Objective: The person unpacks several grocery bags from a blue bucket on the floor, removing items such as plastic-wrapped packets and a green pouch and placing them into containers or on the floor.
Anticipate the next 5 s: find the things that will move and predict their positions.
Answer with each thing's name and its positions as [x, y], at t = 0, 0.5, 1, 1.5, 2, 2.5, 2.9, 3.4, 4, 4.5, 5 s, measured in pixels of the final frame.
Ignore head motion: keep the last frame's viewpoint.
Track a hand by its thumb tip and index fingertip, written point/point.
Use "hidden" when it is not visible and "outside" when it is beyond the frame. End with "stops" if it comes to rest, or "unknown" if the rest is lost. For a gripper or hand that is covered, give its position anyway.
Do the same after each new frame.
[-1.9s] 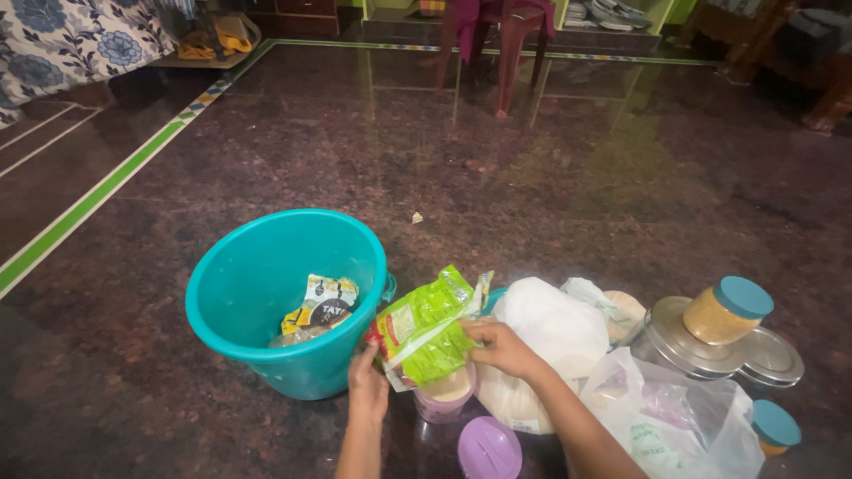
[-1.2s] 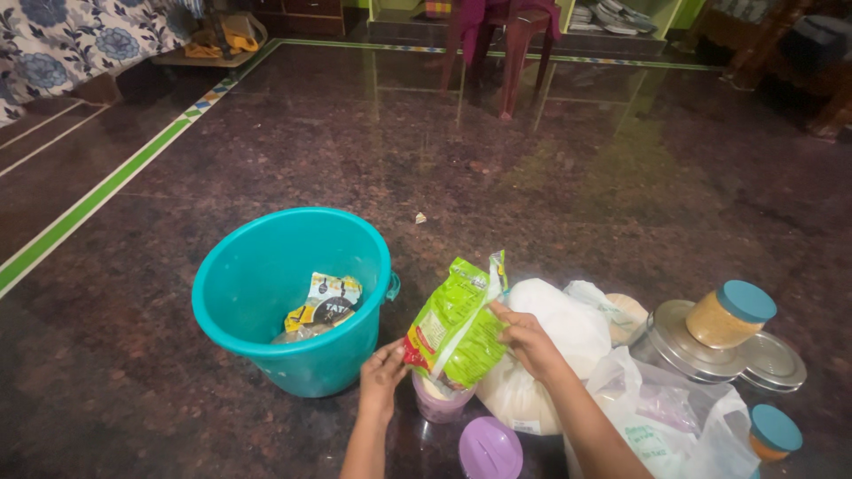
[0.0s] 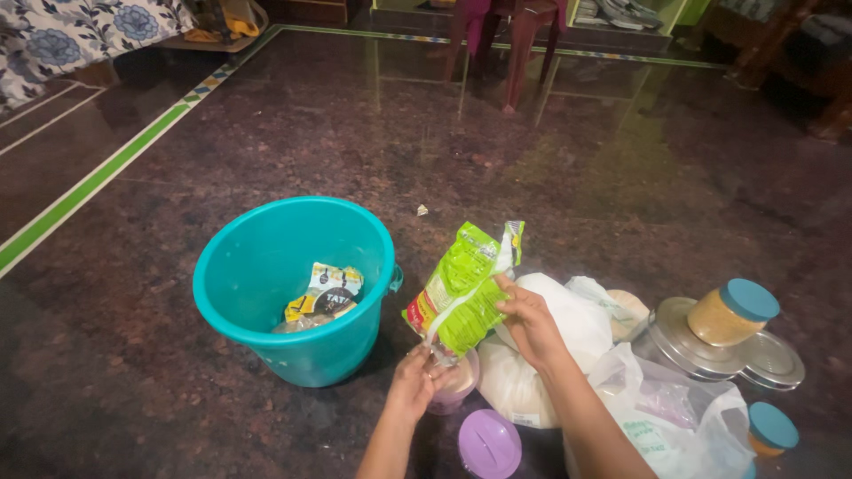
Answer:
left hand: [425, 349]/[435, 341] [406, 348]/[412, 336] [431, 356]/[437, 343] [440, 357]/[448, 341] [453, 361]/[457, 347] [460, 357]/[462, 338] [457, 361]/[464, 348] [461, 364]/[464, 344] [464, 360]/[472, 348] [467, 362]/[463, 340] [456, 359]/[459, 344]
right hand: [505, 304]/[489, 286] [499, 325]/[505, 329] [492, 320]/[498, 327] [504, 328]/[514, 335] [504, 334]/[519, 338] [518, 330]/[529, 337] [510, 336]/[523, 342] [518, 327]/[527, 334] [512, 326]/[527, 333] [516, 326]/[526, 333] [519, 325]/[533, 332]

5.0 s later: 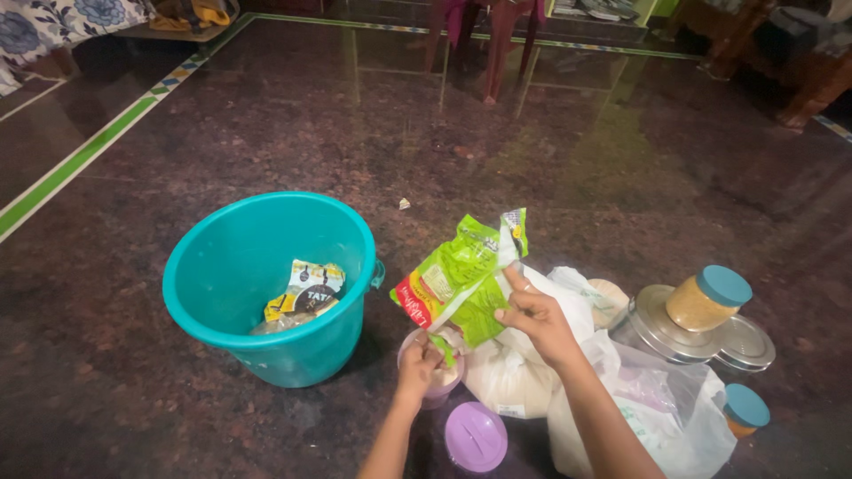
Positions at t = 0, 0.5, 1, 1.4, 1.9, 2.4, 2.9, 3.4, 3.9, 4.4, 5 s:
green food pouch with red label: [461, 281] [443, 299] [450, 305] [456, 308] [449, 303] [385, 331] [399, 338] [411, 337] [426, 335] [432, 331] [439, 329]
left hand: [441, 351]/[443, 336] [424, 346]/[430, 329] [398, 332]/[406, 321] [374, 325]/[407, 311] [411, 347]/[416, 330] [334, 362]/[331, 337] [344, 351]/[340, 329] [350, 338]/[353, 321] [362, 328]/[379, 312] [384, 322]/[391, 303] [394, 317]/[393, 297]
right hand: [502, 315]/[516, 322] [487, 335]/[504, 340] [500, 335]/[516, 340] [512, 336]/[531, 339] [531, 302]/[522, 288] [462, 306]/[457, 298] [463, 328]/[457, 317] [464, 337]/[453, 331] [467, 351]/[457, 343] [468, 356]/[459, 345] [467, 362]/[463, 345]

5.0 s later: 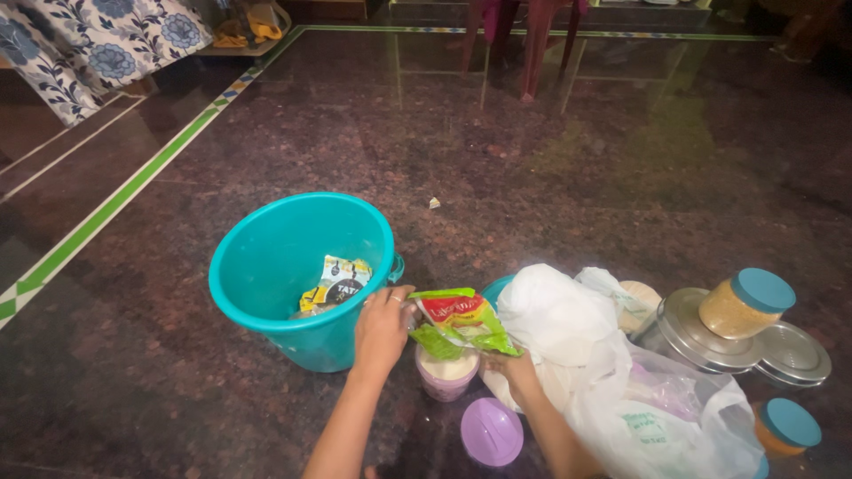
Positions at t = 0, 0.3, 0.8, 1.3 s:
left hand: [411, 307]/[411, 289] [401, 307]/[393, 279] [407, 318]/[383, 285] [417, 316]/[415, 303]

